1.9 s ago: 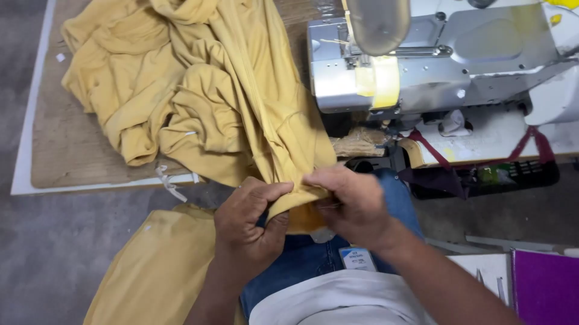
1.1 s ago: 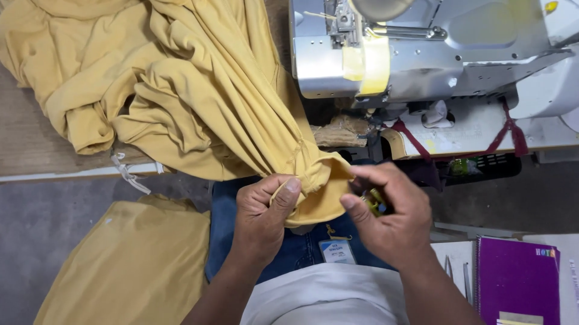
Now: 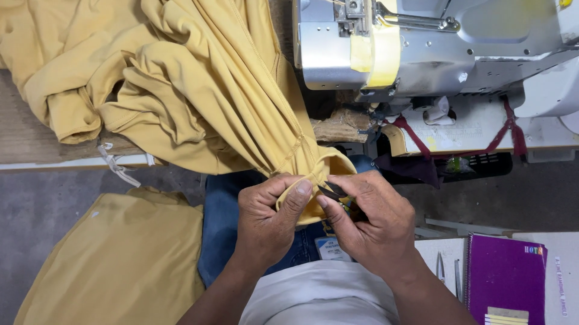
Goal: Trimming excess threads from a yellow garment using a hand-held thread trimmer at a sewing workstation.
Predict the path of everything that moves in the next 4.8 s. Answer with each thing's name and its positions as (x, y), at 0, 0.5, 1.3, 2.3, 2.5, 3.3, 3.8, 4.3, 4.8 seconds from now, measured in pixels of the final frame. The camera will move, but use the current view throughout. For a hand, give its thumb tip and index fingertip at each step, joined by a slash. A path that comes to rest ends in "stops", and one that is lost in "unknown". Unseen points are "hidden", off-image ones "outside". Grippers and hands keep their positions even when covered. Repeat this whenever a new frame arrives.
yellow and black thread trimmer: (338, 195) (337, 193) (331, 196) (329, 197) (337, 200) (331, 200) (333, 200) (336, 210) (340, 210)
left hand: (307, 184)/(317, 188) (310, 182)/(318, 188) (301, 180)/(312, 191) (301, 188)/(310, 193) (300, 188)/(310, 194) (302, 188)/(311, 196) (304, 188)/(313, 195) (306, 189)/(313, 202) (300, 184)/(309, 200)
right hand: (321, 200)/(327, 178) (320, 196)/(327, 178) (315, 201)/(327, 179) (312, 198)/(317, 185) (317, 204)/(328, 183) (313, 204)/(324, 183) (314, 203)/(324, 182) (314, 212)/(325, 194) (316, 210)/(326, 196)

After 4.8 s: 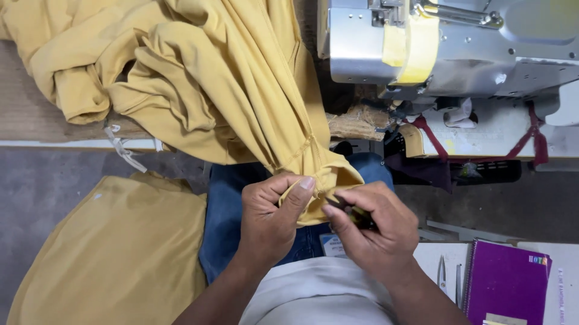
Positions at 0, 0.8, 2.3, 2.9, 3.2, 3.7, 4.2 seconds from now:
yellow and black thread trimmer: (351, 210) (342, 205) (393, 197) (363, 193) (352, 204) (333, 223) (328, 206)
left hand: (310, 181)/(318, 198) (308, 181)/(318, 198) (311, 178)/(318, 184) (251, 171)/(262, 158) (248, 182)/(249, 157) (294, 209)/(263, 141) (296, 209)/(278, 142)
right hand: (326, 208)/(337, 194) (320, 206)/(334, 189) (341, 212)/(357, 175) (322, 190)/(329, 188) (304, 223)/(300, 220) (305, 241)/(311, 203) (316, 210)/(319, 192)

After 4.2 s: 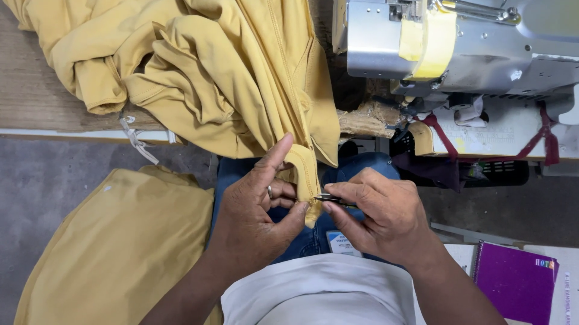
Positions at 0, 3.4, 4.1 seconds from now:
yellow garment: (244, 86) (237, 57) (236, 62)
yellow and black thread trimmer: (338, 200) hidden (275, 184)
left hand: (307, 203)/(291, 135) (214, 179)/(223, 169) (241, 157)/(228, 151)
right hand: (327, 204)/(330, 186) (528, 198)/(524, 190) (256, 186)/(254, 161)

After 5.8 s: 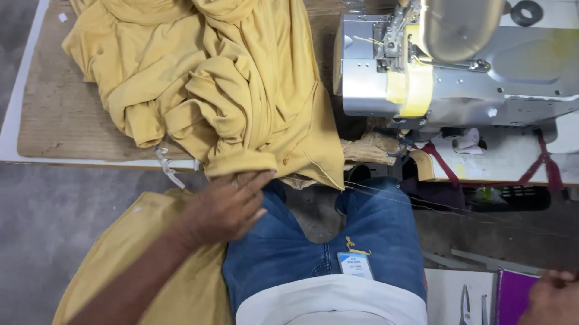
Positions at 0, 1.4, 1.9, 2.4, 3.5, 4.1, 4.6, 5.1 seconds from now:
yellow garment: (253, 97) (267, 81) (271, 82) (270, 86) (266, 91) stops
yellow and black thread trimmer: hidden (313, 176) hidden hidden hidden (330, 177) (342, 189) (374, 166)
left hand: (263, 209)/(257, 197) (289, 144)/(285, 80) (268, 122)/(276, 125) (278, 123)/(284, 134) (290, 148)/(298, 153) (291, 166)/(299, 167) (289, 161)/(285, 149) (319, 171)/(302, 136)
right hand: (555, 267)/(566, 261) (285, 175)/(288, 174) (542, 218)/(552, 241) (518, 203)/(509, 194) unknown

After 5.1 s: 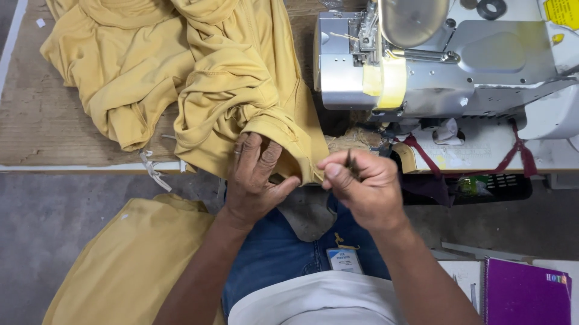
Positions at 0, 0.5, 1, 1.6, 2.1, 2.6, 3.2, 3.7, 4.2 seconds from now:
yellow garment: (242, 95) (241, 97) (244, 96) (237, 101) (238, 106) (239, 105) (240, 111) (241, 113) (240, 117)
yellow and black thread trimmer: (351, 166) (329, 181) (342, 150) (333, 178) (332, 189) (336, 192) (338, 206) (340, 210) (341, 214)
left hand: (301, 174)/(281, 139) (300, 177)/(281, 146) (300, 157)/(304, 155) (304, 181)/(300, 185) (305, 199)/(299, 198) (277, 190)/(276, 194) (313, 216)/(308, 219) (275, 219)/(272, 222) (312, 223)/(310, 216)
right hand: (327, 165)/(320, 165) (301, 175)/(307, 161) (323, 156)/(317, 163) (315, 176)/(312, 188) (313, 192)/(315, 202) (320, 195)/(315, 201) (317, 207)/(317, 213) (323, 211)/(322, 219) (323, 215)/(318, 220)

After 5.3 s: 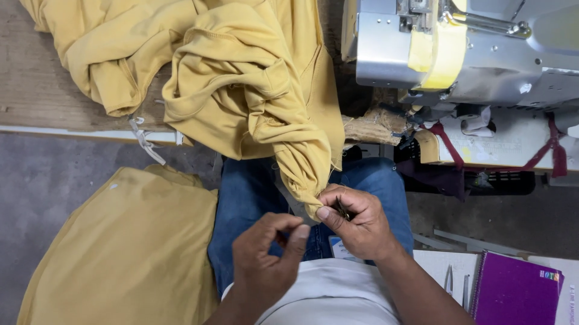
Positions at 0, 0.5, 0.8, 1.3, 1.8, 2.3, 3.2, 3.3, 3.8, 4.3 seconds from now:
yellow and black thread trimmer: (343, 210) (343, 224) (341, 224) (348, 215) (356, 215) (353, 218) (320, 238) (334, 234) (496, 267) hidden
left hand: (302, 227)/(299, 226) (306, 218)/(305, 220) (300, 215)/(298, 223) (309, 223)/(303, 222) (271, 204)/(269, 210) (302, 214)/(300, 221) (298, 208)/(289, 180) (291, 204)/(277, 177) (303, 208)/(278, 167) (308, 214)/(279, 167)
right hand: (318, 212)/(316, 214) (315, 219)/(311, 214) (314, 218)/(312, 212) (324, 211)/(323, 210) (332, 211)/(330, 215) (328, 215)/(326, 213) (305, 226)/(303, 214) (310, 227)/(310, 218) (444, 274)/(450, 282) (506, 220)/(525, 243)

